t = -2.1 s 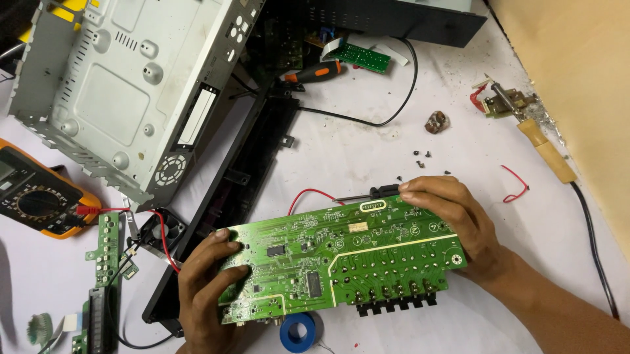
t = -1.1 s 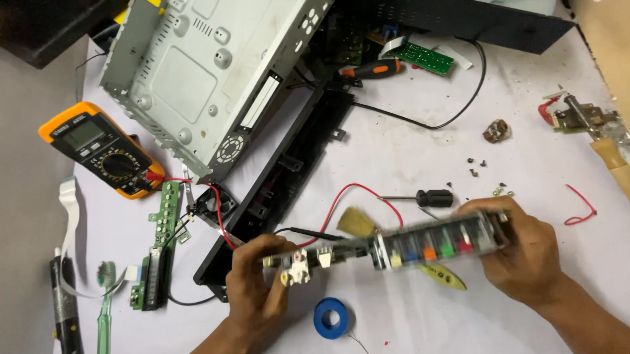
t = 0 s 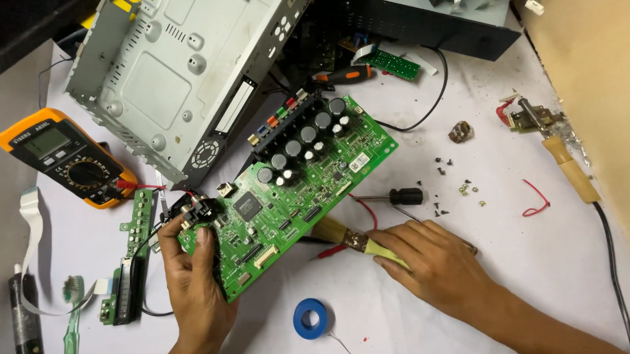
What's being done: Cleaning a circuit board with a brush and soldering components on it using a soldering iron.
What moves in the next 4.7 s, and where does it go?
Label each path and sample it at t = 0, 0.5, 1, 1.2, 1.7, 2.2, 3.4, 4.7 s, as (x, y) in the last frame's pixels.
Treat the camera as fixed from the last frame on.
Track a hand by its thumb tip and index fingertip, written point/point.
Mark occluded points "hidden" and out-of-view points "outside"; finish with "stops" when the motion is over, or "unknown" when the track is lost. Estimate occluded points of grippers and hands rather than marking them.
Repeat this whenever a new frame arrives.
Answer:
large green circuit board: (287, 192) (317, 215) (341, 235) (342, 247) (338, 250) (337, 252) (298, 232) (348, 268)
yellow-handled paintbrush: (366, 244) (413, 202) (381, 182) (419, 200) (419, 193) (418, 191) (435, 159) (365, 111)
black-handled screwdriver: (396, 197) hidden hidden hidden hidden hidden (429, 164) hidden
left hand: (204, 231)/(194, 219) (243, 248)/(225, 228) (253, 307)/(253, 313) (289, 343)/(284, 293) outside/(276, 305) (271, 353)/(278, 289) (234, 272)/(231, 279) (295, 259)/(283, 236)
right hand: (375, 260)/(373, 233) (417, 209)/(423, 193) (433, 219)/(424, 182) (446, 216)/(424, 182) (443, 205)/(428, 179) (444, 206)/(426, 176) (446, 176)/(454, 160) (372, 132)/(378, 116)

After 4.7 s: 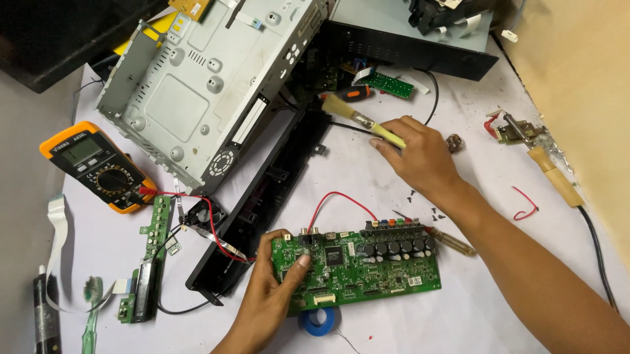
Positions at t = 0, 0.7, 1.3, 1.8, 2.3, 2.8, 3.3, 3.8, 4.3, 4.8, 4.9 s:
large green circuit board: (354, 265) (354, 263) (352, 259) (329, 228) (285, 198) (283, 200) (331, 240) (277, 190) (308, 210) (364, 259) (369, 258)
yellow-handled paintbrush: (367, 123) (336, 128) (519, 90) (471, 155) (415, 207) (405, 142) (402, 104) (359, 210) (358, 190) (357, 172) (384, 162)
amber and red tester screwdriver: (445, 239) (445, 239) (445, 239) (445, 239) (428, 225) (420, 186) (413, 148) stops
red multimeter probe: (346, 251) (346, 251) (346, 251) (346, 251) (346, 251) (346, 251) (344, 251) (342, 251) (341, 223) (340, 195) (340, 195)
left hand: (305, 257)/(294, 237) (305, 255)/(294, 236) (302, 252)/(292, 235) (269, 237)/(251, 219) (222, 224)/(194, 212) (217, 229)/(190, 214) (275, 247)/(260, 230) (195, 235)/(175, 221) (226, 243)/(206, 223) (294, 258)/(285, 236) (298, 257)/(289, 236)
right hand: (373, 143)/(378, 129) (353, 142)/(358, 134) (532, 118)/(540, 105) (474, 173)/(474, 165) (422, 234)/(421, 211) (416, 163)/(419, 163) (407, 123)/(414, 114) (366, 237)/(364, 213) (343, 229)/(334, 218) (373, 193)/(366, 173) (395, 185)/(392, 168)

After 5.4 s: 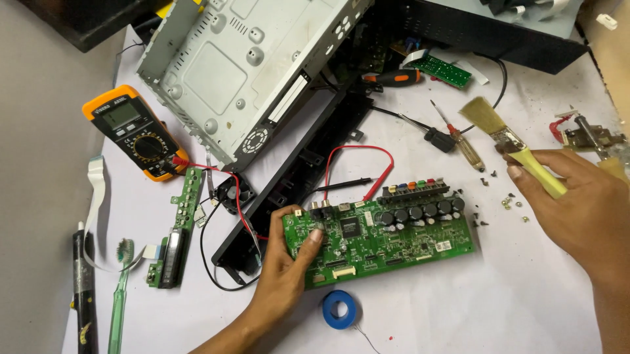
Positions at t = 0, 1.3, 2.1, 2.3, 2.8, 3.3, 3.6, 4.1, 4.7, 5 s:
large green circuit board: (378, 236) (372, 228) (416, 244) (440, 291) (413, 282) (395, 257) (388, 237) (382, 210) stops
yellow-handled paintbrush: (515, 149) (460, 201) (457, 166) (431, 202) (548, 120) (527, 144) (519, 149) (510, 156) (510, 178) (517, 201)
left hand: (318, 232)/(306, 212) (359, 320)/(370, 275) (373, 313)/(357, 269) (340, 278)/(337, 228) (341, 286)/(342, 231) (342, 271)/(335, 221) (333, 255)/(325, 211) (324, 231)/(318, 191) (316, 230)/(311, 193) (314, 227)/(310, 193)
right hand: (519, 164)/(521, 158) (454, 235)/(447, 235) (448, 219)/(437, 198) (438, 251)/(416, 229) (543, 156)/(506, 156) (527, 168)/(503, 173) (518, 176)/(497, 175) (509, 183)/(493, 183) (523, 199)/(526, 185) (536, 221)/(535, 212)

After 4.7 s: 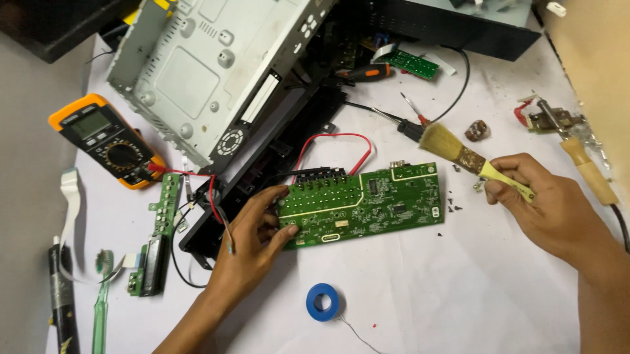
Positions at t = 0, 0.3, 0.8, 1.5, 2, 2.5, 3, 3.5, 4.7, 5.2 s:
yellow-handled paintbrush: (477, 165) (487, 187) (429, 269) stops
tiny red scrap: (374, 325) (374, 325) (374, 325) hidden hidden hidden hidden hidden (336, 243) hidden
left hand: (294, 228)/(287, 192) (291, 225)/(286, 191) (298, 231)/(298, 206) (385, 317)/(394, 324) (394, 324)/(383, 325) (380, 317)/(392, 319) (386, 318)/(400, 319) (358, 287)/(363, 276) (328, 256)/(321, 231) (360, 294)/(358, 270)
right hand: (490, 184)/(493, 171) (503, 205)/(503, 197) (451, 242)/(451, 229) (484, 235)/(488, 225) (481, 241)/(490, 214) (471, 251)/(479, 225) outside (477, 205)/(474, 192) unknown

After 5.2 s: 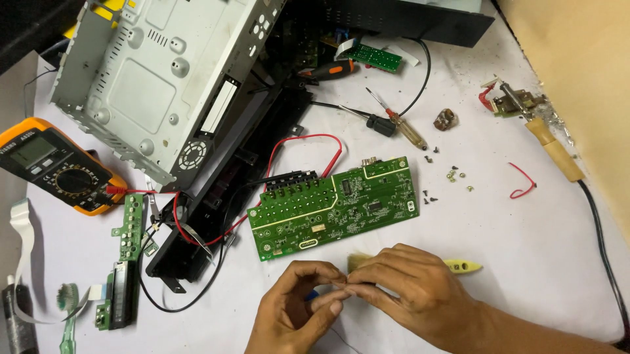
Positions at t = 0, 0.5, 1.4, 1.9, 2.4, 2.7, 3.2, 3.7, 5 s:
wooden-handled soldering iron: (539, 130) (539, 130) (562, 125) (404, 226) (415, 198) (452, 213) (479, 151) (495, 113) (441, 190)
left hand: (339, 302)/(335, 277) (332, 296)/(338, 276) (323, 287)/(332, 284) (408, 293)/(412, 257) (441, 232)/(451, 216) (480, 257)/(478, 236) (352, 275)/(364, 258) (261, 240)/(251, 212) (273, 250)/(256, 207)
right hand: (347, 287)/(352, 280) (496, 163)/(497, 160) (578, 147)/(582, 147) (437, 248)/(444, 237) (448, 318)/(446, 315) (509, 240)/(511, 218) (550, 193)/(563, 199) (539, 101)/(520, 107) (466, 178)/(470, 184)

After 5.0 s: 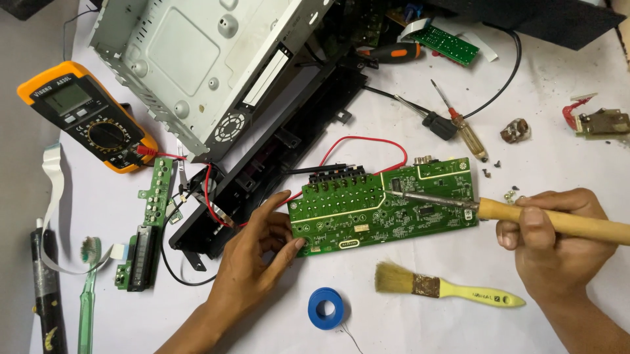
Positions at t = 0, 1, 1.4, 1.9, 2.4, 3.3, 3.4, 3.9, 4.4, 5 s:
wooden-handled soldering iron: (494, 209) (489, 201) (487, 202) (486, 202) (515, 192) (621, 155) (618, 155) outside (517, 211) (485, 211)
left hand: (300, 243)/(288, 194) (294, 244)/(295, 219) (294, 243)/(297, 219) (295, 243)/(297, 219) (294, 244)/(298, 219) (293, 248)/(296, 221) (292, 248)/(296, 221) (293, 247)/(296, 220) stops
right hand: (532, 203)/(533, 210) (526, 191)/(528, 201) (520, 194)/(523, 201) (521, 194)/(521, 202) (563, 189)/(559, 194) outside outside outside (565, 205)/(566, 210) (516, 210)/(521, 210)

